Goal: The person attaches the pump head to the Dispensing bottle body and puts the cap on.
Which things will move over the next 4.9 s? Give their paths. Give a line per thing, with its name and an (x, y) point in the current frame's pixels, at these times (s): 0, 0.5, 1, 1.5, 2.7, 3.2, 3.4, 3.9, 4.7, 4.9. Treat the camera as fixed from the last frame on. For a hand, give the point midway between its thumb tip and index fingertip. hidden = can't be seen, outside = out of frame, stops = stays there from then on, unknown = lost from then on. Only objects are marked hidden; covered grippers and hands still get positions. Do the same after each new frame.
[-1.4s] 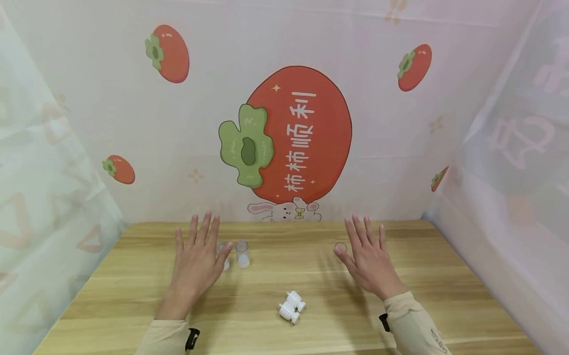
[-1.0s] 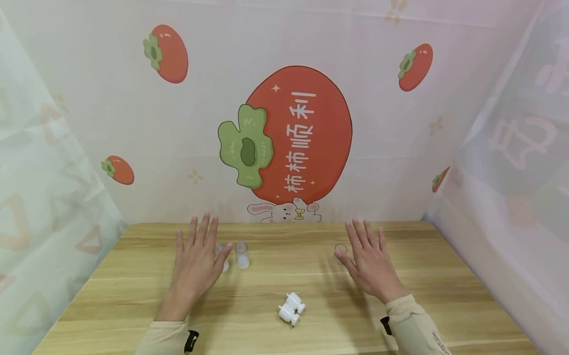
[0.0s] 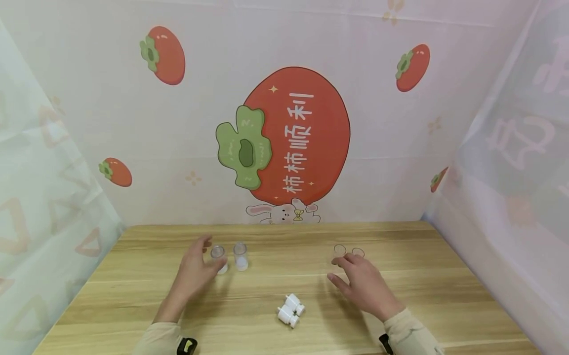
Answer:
clear dispensing bottle body: (220, 259) (219, 258) (219, 258) (219, 258) (222, 255) (223, 255) (224, 255) (227, 255) (234, 254) (236, 256)
left hand: (212, 248) (216, 257) (216, 259) (217, 258) (220, 257) (221, 257) (222, 257) (226, 256) (234, 254) (238, 256)
right hand: (327, 272) (320, 284) (309, 291) (299, 294) (286, 296) (286, 301) (287, 301) (289, 304) stops

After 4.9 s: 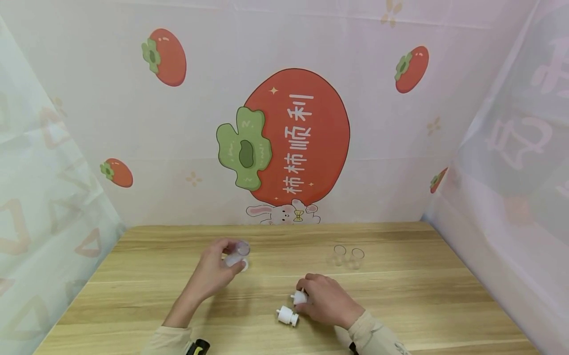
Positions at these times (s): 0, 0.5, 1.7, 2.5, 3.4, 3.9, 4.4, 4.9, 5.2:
clear dispensing bottle body: (236, 255) (244, 261) (256, 264) (258, 265) (262, 268) (267, 272) (272, 273) (276, 273) (278, 273)
white pump head: (300, 298) (305, 294) (314, 286) (318, 277) (321, 266) (320, 262) (317, 259) stops
left hand: (238, 256) (243, 264) (255, 270) (256, 271) (261, 273) (264, 277) (270, 278) (275, 278) (276, 277)
right hand: (292, 304) (297, 299) (306, 289) (308, 280) (312, 270) (310, 266) (307, 262) stops

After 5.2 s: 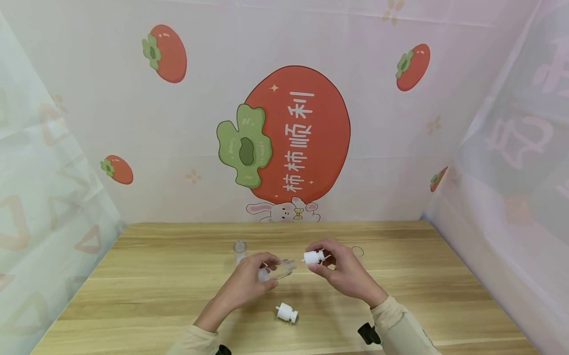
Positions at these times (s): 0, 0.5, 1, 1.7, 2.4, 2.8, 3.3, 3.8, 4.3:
white pump head: (313, 257) (311, 258) (309, 259) (306, 261) stops
right hand: (302, 261) (301, 263) (299, 264) (296, 267) (294, 268) stops

